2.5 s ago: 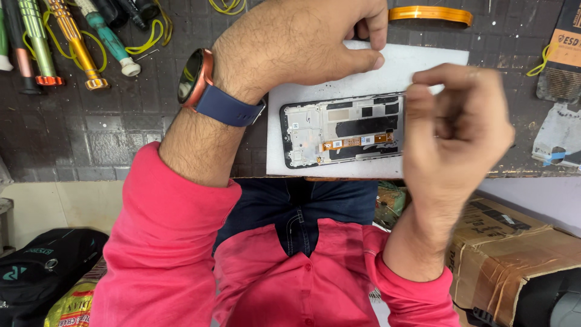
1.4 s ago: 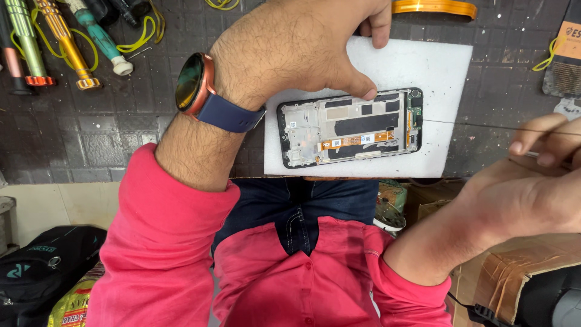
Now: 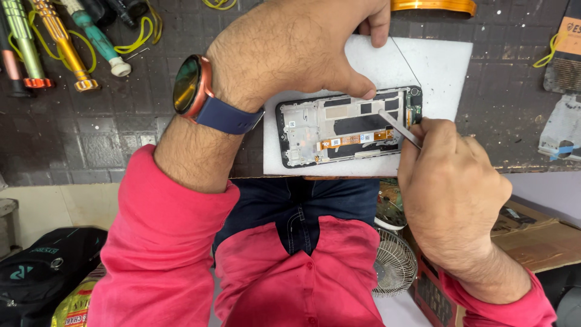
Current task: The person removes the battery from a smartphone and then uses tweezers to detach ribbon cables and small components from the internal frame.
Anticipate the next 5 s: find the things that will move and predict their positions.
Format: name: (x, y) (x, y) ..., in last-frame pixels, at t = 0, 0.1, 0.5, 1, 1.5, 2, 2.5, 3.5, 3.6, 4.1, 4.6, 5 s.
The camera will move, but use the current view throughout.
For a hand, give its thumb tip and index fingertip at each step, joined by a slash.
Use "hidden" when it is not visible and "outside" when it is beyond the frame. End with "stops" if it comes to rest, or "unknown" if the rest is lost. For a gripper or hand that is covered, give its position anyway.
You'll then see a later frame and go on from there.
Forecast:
metal tweezers: (402, 130) (406, 123) (414, 128) (398, 123) (459, 108) (506, 182) (456, 187) (447, 190) (448, 190) (418, 187) (431, 185) (433, 185)
left hand: (366, 93)/(370, 35) (366, 94)/(368, 35) (363, 94)/(369, 36) (365, 92)/(369, 36) (364, 94)/(371, 38) (365, 96)/(378, 45) (365, 100)/(386, 51) (363, 105)/(381, 83) (364, 106)/(382, 82) (362, 108)/(383, 82) stops
right hand: (413, 131)/(428, 133) (413, 128)/(428, 132) (412, 134)/(429, 131) (407, 135)/(434, 138) (457, 129)/(463, 134) (480, 166)/(493, 165) (447, 169)/(469, 186) (443, 174)/(461, 197) (443, 175)/(461, 197) (406, 184)/(423, 191) (425, 184)/(444, 196) (426, 186)/(445, 197)

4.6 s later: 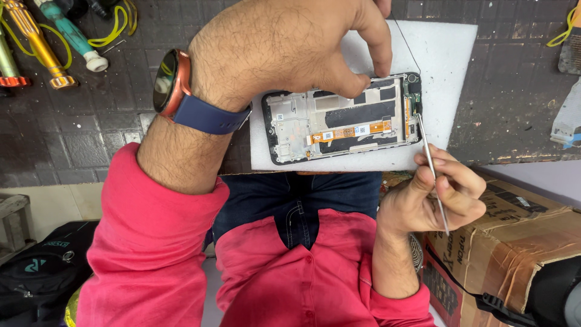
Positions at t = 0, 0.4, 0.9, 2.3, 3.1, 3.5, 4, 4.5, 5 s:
metal tweezers: (433, 174) (435, 174) (437, 173) (431, 168) (414, 159) (419, 158) (489, 150) outside outside
small green circuit board with antenna wire: (415, 98) (415, 98) (415, 98) (410, 97) (413, 95) (416, 92) (487, 82) hidden hidden
right hand: (426, 174)/(447, 185) (428, 175)/(448, 186) (432, 169)/(450, 186) (425, 151)/(449, 177) (396, 153)/(418, 171) (400, 158)/(426, 181) (474, 164)/(506, 176) outside outside

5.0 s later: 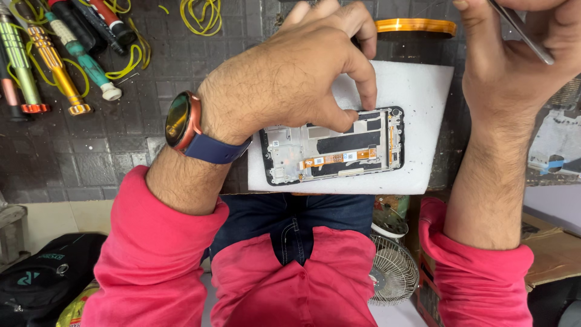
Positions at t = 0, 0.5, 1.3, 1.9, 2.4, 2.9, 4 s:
metal tweezers: (522, 32) hidden hidden (493, 137) (505, 136) (503, 128) (480, 126)
right hand: (483, 10)/(484, 11) (538, 11)/(516, 9) (537, 35)/(547, 22) (458, 120)/(482, 126) (478, 120)/(497, 125) (487, 113)/(503, 120) (460, 124)/(484, 124)

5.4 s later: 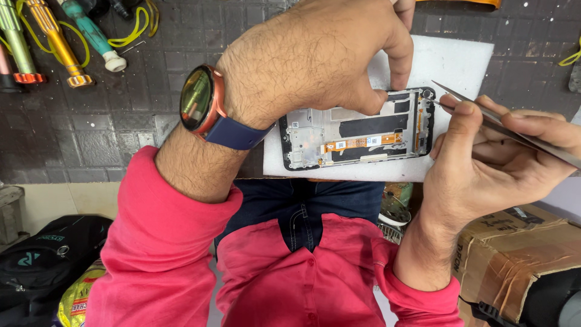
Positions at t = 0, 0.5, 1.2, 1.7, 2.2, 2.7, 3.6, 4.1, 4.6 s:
metal tweezers: (507, 129) (507, 90) (472, 162) (512, 122) (464, 162) (508, 122) (458, 160) (460, 157) (481, 156)
left hand: (372, 105)/(394, 82) (372, 103)/(389, 77) (375, 105)/(391, 73) (370, 103)/(389, 77) (374, 101)/(390, 77) (372, 102)/(390, 76) (376, 101)/(393, 73) (375, 98)/(390, 70) (380, 96)/(396, 69)
right hand: (474, 103)/(517, 128) (463, 91)/(503, 93) (444, 112)/(477, 151) (456, 115)/(495, 116) (431, 122)/(469, 156) (453, 106)/(486, 113) (420, 124)/(455, 147) (437, 117)/(453, 143) (444, 110)/(468, 143)

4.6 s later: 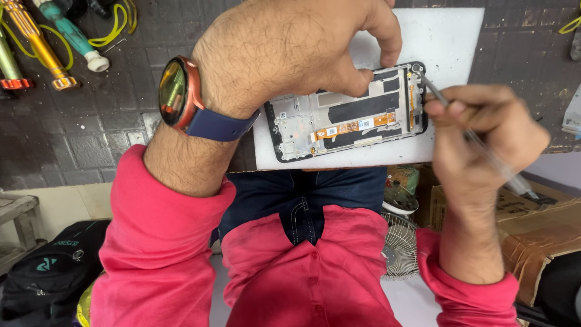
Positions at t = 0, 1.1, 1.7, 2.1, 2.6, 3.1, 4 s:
smartphone frame: (347, 114) (346, 113) (369, 128) (368, 128) (367, 128) (363, 126) (363, 126)
metal tweezers: (477, 138) (539, 114) (479, 97) (460, 134) (459, 128) (465, 121) (445, 125)
left hand: (366, 82)/(380, 52) (363, 104)/(368, 52) (381, 126)/(391, 70) (382, 124)/(396, 57) (375, 121)/(397, 56) (385, 123)/(409, 58) (381, 132)/(412, 53)
right hand: (436, 92)/(463, 125) (549, 186)/(552, 126) (471, 112)/(489, 113) (454, 129)/(464, 129) (451, 128)/(465, 123) (448, 122)/(470, 117) (433, 113)/(440, 115)

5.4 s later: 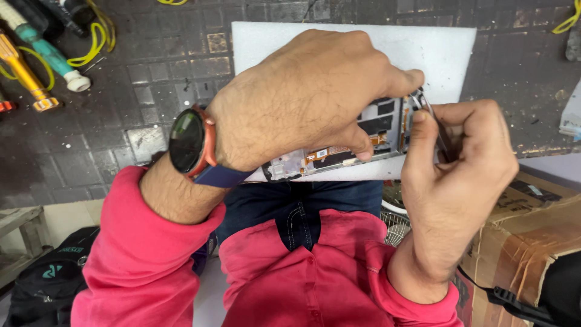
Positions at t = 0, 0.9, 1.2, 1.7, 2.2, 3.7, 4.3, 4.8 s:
smartphone frame: (345, 141) (342, 139) (343, 128) (346, 128) (341, 138) (342, 140) (336, 137) (333, 137)
left hand: (364, 149)/(421, 80) (360, 160)/(415, 89) (395, 122)/(408, 75) (402, 115)/(402, 75) (393, 118)/(388, 82) (400, 121)/(387, 81) (394, 115)/(377, 82) (393, 118)/(381, 79)
right hand: (423, 115)/(437, 130) (424, 112)/(437, 130) (438, 113)/(446, 124) (429, 120)/(439, 129) (424, 114)/(438, 118) (434, 101)/(445, 105) outside outside

